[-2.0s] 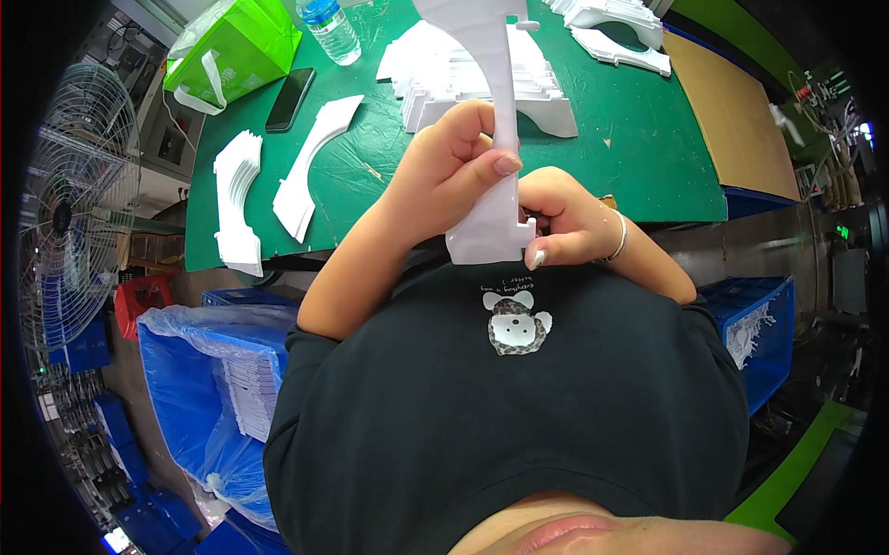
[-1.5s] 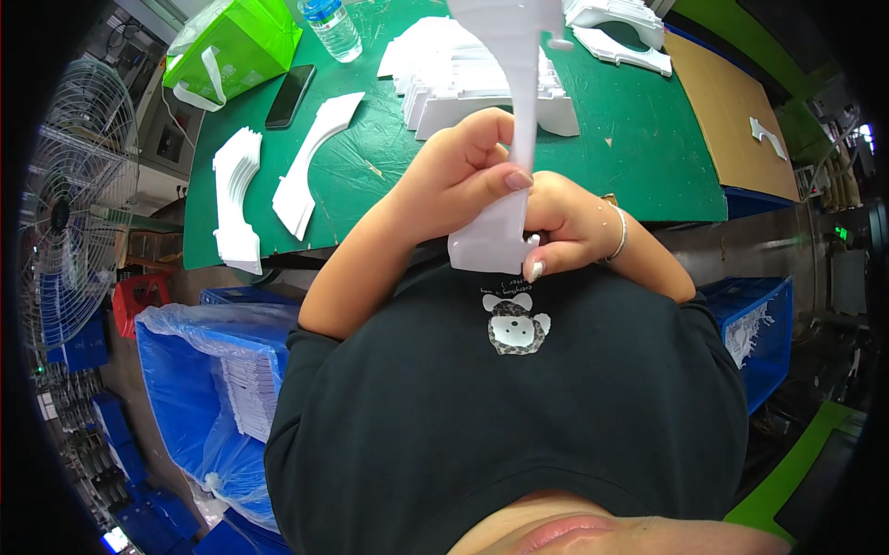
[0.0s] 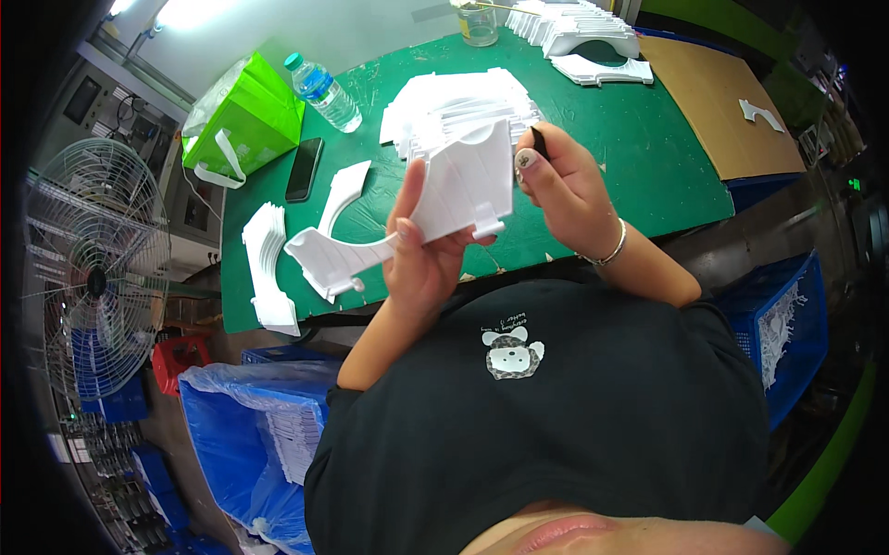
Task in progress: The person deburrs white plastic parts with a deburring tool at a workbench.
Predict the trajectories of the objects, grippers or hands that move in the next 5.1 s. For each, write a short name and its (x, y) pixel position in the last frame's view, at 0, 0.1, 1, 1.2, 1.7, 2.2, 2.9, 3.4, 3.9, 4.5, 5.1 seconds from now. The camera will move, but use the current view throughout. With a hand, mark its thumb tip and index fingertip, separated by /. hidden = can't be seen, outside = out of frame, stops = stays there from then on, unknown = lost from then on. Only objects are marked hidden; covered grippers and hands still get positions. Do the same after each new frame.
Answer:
white arched plastic part: (382, 250) (390, 255) (405, 274) (425, 291) (437, 317) (379, 248) (447, 212) (450, 216) (469, 217) (486, 232) (414, 228)
black deburring tool: (539, 143) (536, 143) (543, 162) (536, 174) (509, 199) (519, 186) (495, 179) (476, 206) (552, 166) (551, 186) (576, 179)
left hand: (389, 225)/(414, 157) (397, 231)/(425, 160) (419, 255)/(449, 186) (463, 250)/(466, 189) (483, 250)/(490, 203) (443, 216)/(441, 203) (419, 196)/(460, 216) (424, 198)/(465, 221) (455, 243)/(458, 193) (467, 257)/(476, 202) (403, 225)/(405, 196)
right hand: (522, 154)/(512, 165) (520, 156)/(507, 168) (527, 179)/(528, 196) (517, 181)/(524, 190) (495, 212)/(509, 218) (501, 197)/(521, 209) (468, 193)/(494, 188) (465, 211)/(486, 213) (526, 186)/(562, 182) (539, 199)/(569, 198) (564, 203)/(591, 189)

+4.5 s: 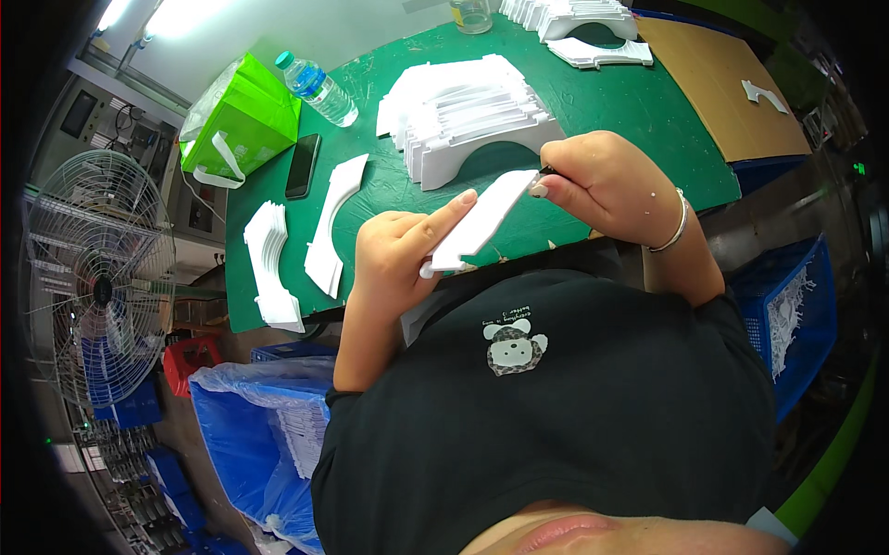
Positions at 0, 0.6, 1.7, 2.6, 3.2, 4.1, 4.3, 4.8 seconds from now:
white arched plastic part: (481, 222) (413, 218) (320, 218) (336, 233) stops
white arched plastic part: (490, 137) (490, 137) (496, 142) (491, 198) (502, 204) (521, 222) (520, 222) (519, 229)
black deburring tool: (547, 172) (576, 164) (536, 143) (543, 164) (521, 187) (523, 196) (517, 197) (529, 182)
left hand: (465, 248)/(471, 192) (399, 218)/(400, 189) (324, 231)/(313, 246) (436, 220)/(456, 195) (466, 227)/(481, 199) (479, 243)/(494, 211) (478, 244)/(495, 210) (473, 252)/(490, 220)
right hand: (535, 186)/(567, 183) (564, 189)/(591, 174) (531, 155)/(544, 146) (531, 189)/(527, 188) (523, 192)/(498, 170) (529, 199)/(506, 177) (524, 203)/(504, 179) (540, 187)/(518, 173)

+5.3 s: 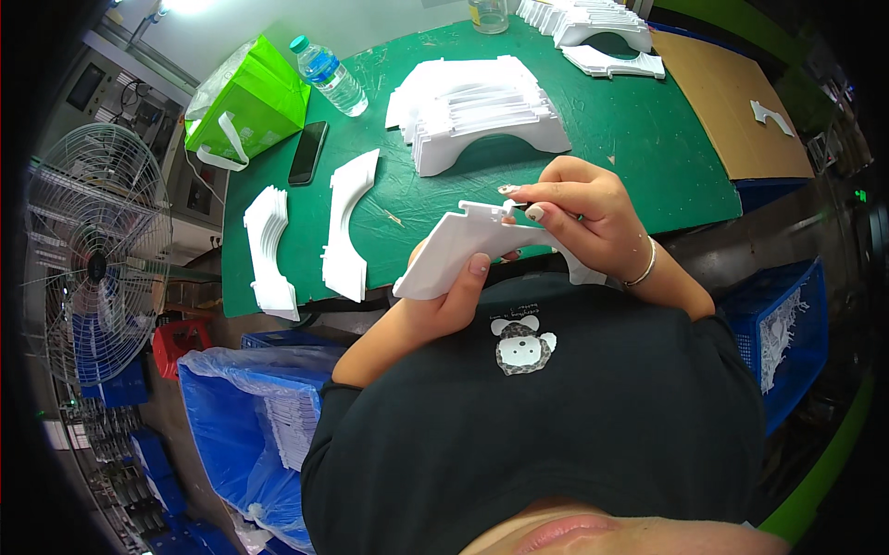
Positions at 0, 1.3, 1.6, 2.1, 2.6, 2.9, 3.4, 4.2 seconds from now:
white arched plastic part: (528, 236) (518, 238) (485, 200) (479, 191) (484, 195) (485, 194) (486, 195) (414, 160)
black deburring tool: (526, 207) hidden (692, 146) (656, 177) (615, 202) (618, 190) (623, 167) (514, 200)
left hand: (478, 259)/(500, 221) (465, 260)/(482, 229) (423, 225)/(434, 189) (396, 223)/(395, 180) (394, 226)/(395, 182) (397, 221)/(401, 178) (389, 223)/(391, 181) (436, 165)/(441, 147)
right hand: (536, 208)/(515, 191) (558, 183)/(542, 185) (683, 143)/(655, 138) (638, 178)/(631, 166) (602, 208)/(603, 205) (691, 173)/(696, 157) (620, 184)/(605, 152) (522, 209)/(508, 207)

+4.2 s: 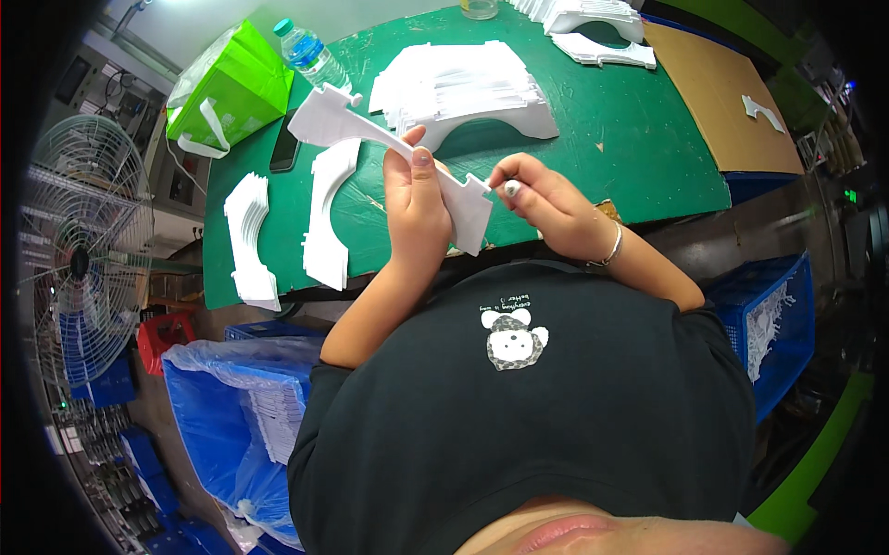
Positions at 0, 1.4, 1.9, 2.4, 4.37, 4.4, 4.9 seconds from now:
white arched plastic part: (397, 144) (481, 134) (379, 188) (385, 227) (425, 287) stops
black deburring tool: (500, 186) (505, 243) (536, 177) (536, 134) (510, 177) (510, 176) (490, 195)
left hand: (421, 149)/(426, 131) (501, 196)/(504, 161) (435, 152)/(455, 131) (396, 198)/(444, 131) (488, 213)/(486, 167) stops
right hand: (508, 195)/(494, 193) (506, 270)/(528, 270) (512, 175)/(511, 165) (512, 146)/(517, 166) (490, 188)/(493, 184) (490, 188)/(494, 186) (477, 205)/(478, 213)

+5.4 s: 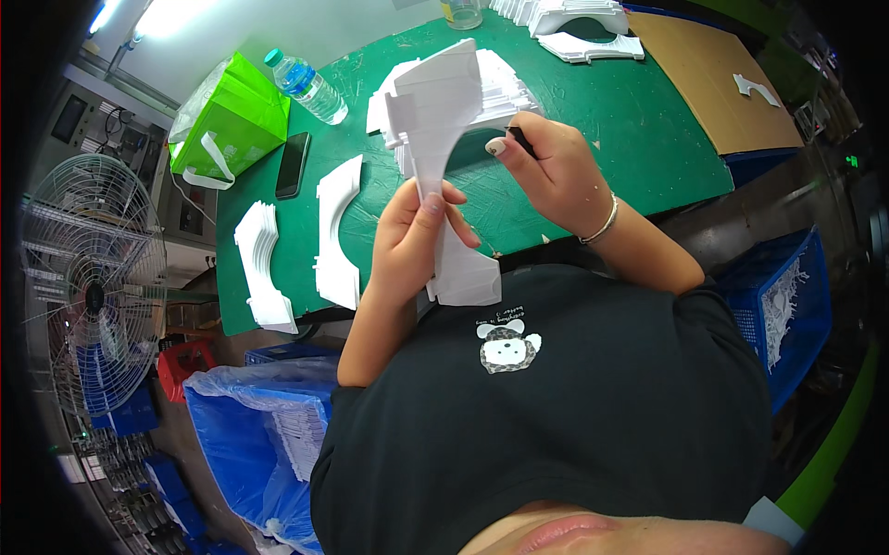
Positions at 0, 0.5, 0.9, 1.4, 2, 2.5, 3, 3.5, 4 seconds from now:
white arched plastic part: (431, 187) (450, 199) (453, 197) (469, 174) (469, 203) (437, 181) (348, 201) (354, 200) (328, 211)
black deburring tool: (521, 140) (520, 135) (530, 134) (542, 134) (543, 154) (549, 165) (554, 173) (546, 178) (526, 197)
left hand: (433, 196)/(458, 196) (449, 210)/(477, 219) (457, 213)/(477, 185) (429, 223)/(442, 183) (414, 244)/(438, 203) (387, 226)/(408, 188) (359, 241)/(357, 212) (317, 259)/(356, 215) (346, 233)/(331, 229)
right hand: (490, 147)/(518, 154) (494, 142)/(508, 152) (486, 163)/(481, 163) (511, 142)/(537, 146) (513, 167)/(556, 166) (532, 179)/(565, 178) (537, 195)/(569, 182) (533, 200)/(555, 186) (525, 214)/(539, 197)

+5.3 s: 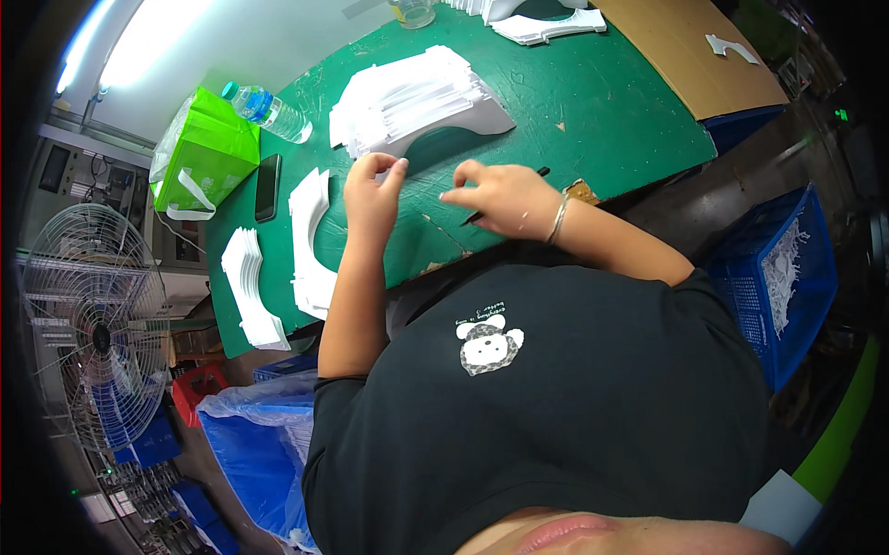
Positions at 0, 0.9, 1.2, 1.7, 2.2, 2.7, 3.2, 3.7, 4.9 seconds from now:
white arched plastic part: (435, 123) (435, 123) (435, 123) (435, 123) (435, 123) (439, 122) (443, 152) (475, 212) (488, 236)
black deburring tool: (503, 197) (542, 154) (533, 169) (629, 122) (650, 124) (673, 127) (541, 135) (487, 164) (485, 183)
left hand: (404, 163)/(395, 166) (390, 171)/(363, 161) (392, 168)/(359, 160) (391, 170)/(365, 173) (395, 173)/(371, 177) (392, 171)/(379, 177) (344, 198)/(355, 179) (403, 229)/(415, 198) (433, 259)/(447, 228)
right hand: (479, 210)/(455, 196) (604, 77)/(492, 84) (495, 147)/(483, 159) (608, 96)/(603, 81) (748, 197)/(747, 198) (661, 132)/(671, 129) (512, 139)/(510, 142) (497, 173)/(475, 159) (494, 185)/(470, 166)

